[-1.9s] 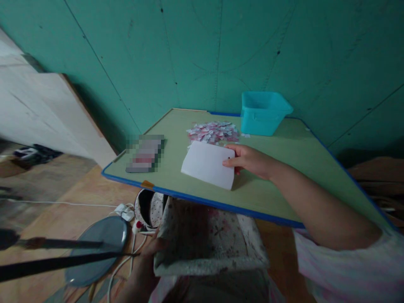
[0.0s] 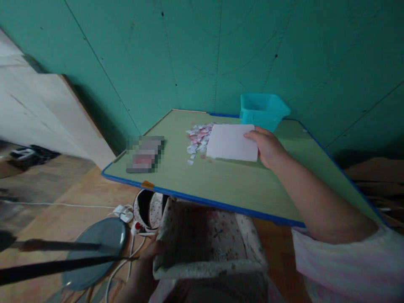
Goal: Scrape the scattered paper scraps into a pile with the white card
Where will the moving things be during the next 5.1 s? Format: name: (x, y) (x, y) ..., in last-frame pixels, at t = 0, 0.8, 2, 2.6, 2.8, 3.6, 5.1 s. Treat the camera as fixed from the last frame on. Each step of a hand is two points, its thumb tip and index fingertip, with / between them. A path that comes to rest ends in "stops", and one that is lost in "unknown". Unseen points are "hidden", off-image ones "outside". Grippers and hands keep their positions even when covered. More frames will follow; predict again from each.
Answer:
white plastic card: (232, 142) (229, 148) (214, 169) (226, 139) (233, 141) (232, 143) (230, 143)
right hand: (243, 136)/(242, 132) (239, 140)/(237, 136) (224, 160)/(219, 157) (239, 138)/(236, 133) (244, 135)/(242, 133) (243, 137)/(241, 135) (241, 138)/(239, 136)

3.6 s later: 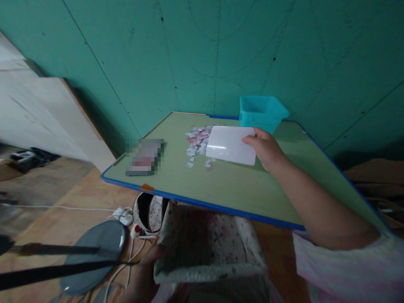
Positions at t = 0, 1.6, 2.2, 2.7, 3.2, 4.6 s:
white plastic card: (231, 145) (229, 145) (230, 147) (231, 147) (235, 143) (214, 157)
right hand: (242, 139)/(240, 138) (240, 140)/(238, 138) (241, 140)/(240, 139) (241, 140)/(240, 139) (246, 137)/(244, 136) (228, 154)/(225, 148)

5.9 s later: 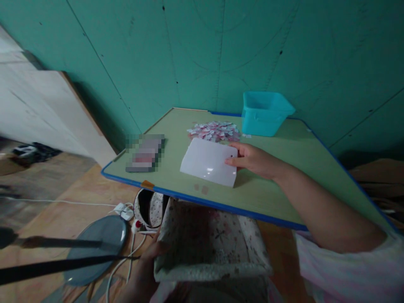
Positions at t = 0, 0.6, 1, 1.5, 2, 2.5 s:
white plastic card: (210, 162) (207, 172) (206, 173) (203, 176) (203, 179) (206, 163)
pink paper scrap: (196, 187) (195, 191) (194, 192) (193, 195) (191, 198) hidden
left hand: (169, 246)/(169, 227) (167, 252)/(168, 248) (167, 252)/(167, 242) (168, 249)/(168, 235) (168, 249)/(170, 228) (169, 250)/(171, 225)
right hand: (224, 164)/(221, 157) (222, 171)/(219, 166) (220, 173)/(219, 167) (217, 175)/(216, 169) (218, 178)/(218, 172) (224, 161)/(221, 154)

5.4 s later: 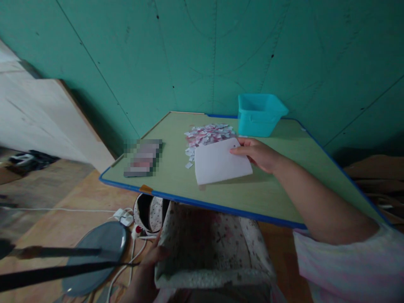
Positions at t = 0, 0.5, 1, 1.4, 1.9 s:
white plastic card: (222, 161) (216, 161) (209, 168) (205, 175) (203, 181)
pink paper scrap: (203, 187) (203, 187) (203, 187) (200, 196) hidden
right hand: (231, 150)/(226, 146) (229, 156)/(224, 152) (224, 166)/(221, 162) (218, 175)/(218, 170) (218, 181)/(218, 176)

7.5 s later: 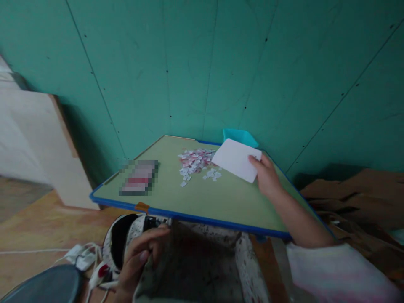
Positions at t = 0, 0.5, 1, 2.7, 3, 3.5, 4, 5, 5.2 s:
white plastic card: (237, 160) (234, 160) (229, 162) (212, 167) (215, 166) (213, 168) (208, 175) (203, 197) (212, 171)
floral fabric-lined basket: (201, 265) (203, 253) (200, 257) (194, 265) (196, 263) (199, 260) (183, 260) (183, 262) (186, 261)
left hand: (146, 253)/(166, 232) (152, 230)/(166, 208) (159, 226)/(164, 213) (141, 250)/(147, 264) (144, 244)/(150, 259) (143, 239)/(152, 250) (106, 252)/(126, 257) (114, 246)/(131, 252) (118, 243)/(134, 250)
right hand: (249, 158)/(248, 155) (243, 155)/(241, 156) (238, 158)/(237, 159) (224, 166)/(222, 165) (226, 165)/(224, 164) (223, 167)/(221, 165) (219, 173)/(216, 170) (218, 194)/(211, 189) (224, 174)/(221, 168)

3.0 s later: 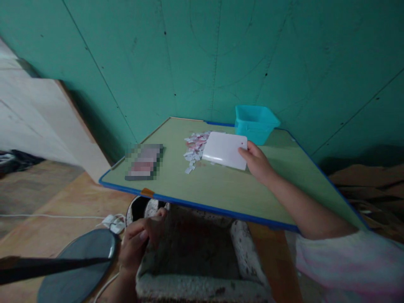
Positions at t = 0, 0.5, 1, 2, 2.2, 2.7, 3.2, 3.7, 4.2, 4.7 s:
white plastic card: (225, 150) (222, 153) (216, 161) (210, 185) (220, 157) (221, 167) (222, 163) (216, 173) (212, 182) (212, 185)
floral fabric-lined basket: (201, 255) (203, 252) (188, 249) (187, 252) (190, 252) (208, 253) (208, 254) (198, 251) (200, 250) hidden
left hand: (146, 233)/(153, 247) (146, 228)/(155, 239) (110, 238)/(130, 243) (117, 234)/(133, 240) (120, 231)/(136, 238) (143, 227)/(157, 236) (142, 228)/(154, 236) (129, 228)/(145, 234) (132, 226)/(146, 233) unknown
right hand: (237, 149)/(236, 148) (234, 152)/(232, 149) (228, 158)/(225, 155) (227, 183)/(220, 176) (235, 160)/(231, 153) (235, 167)/(231, 160) (235, 165)/(233, 158) (231, 175)/(228, 169) (229, 183)/(222, 177) (229, 187)/(222, 179)

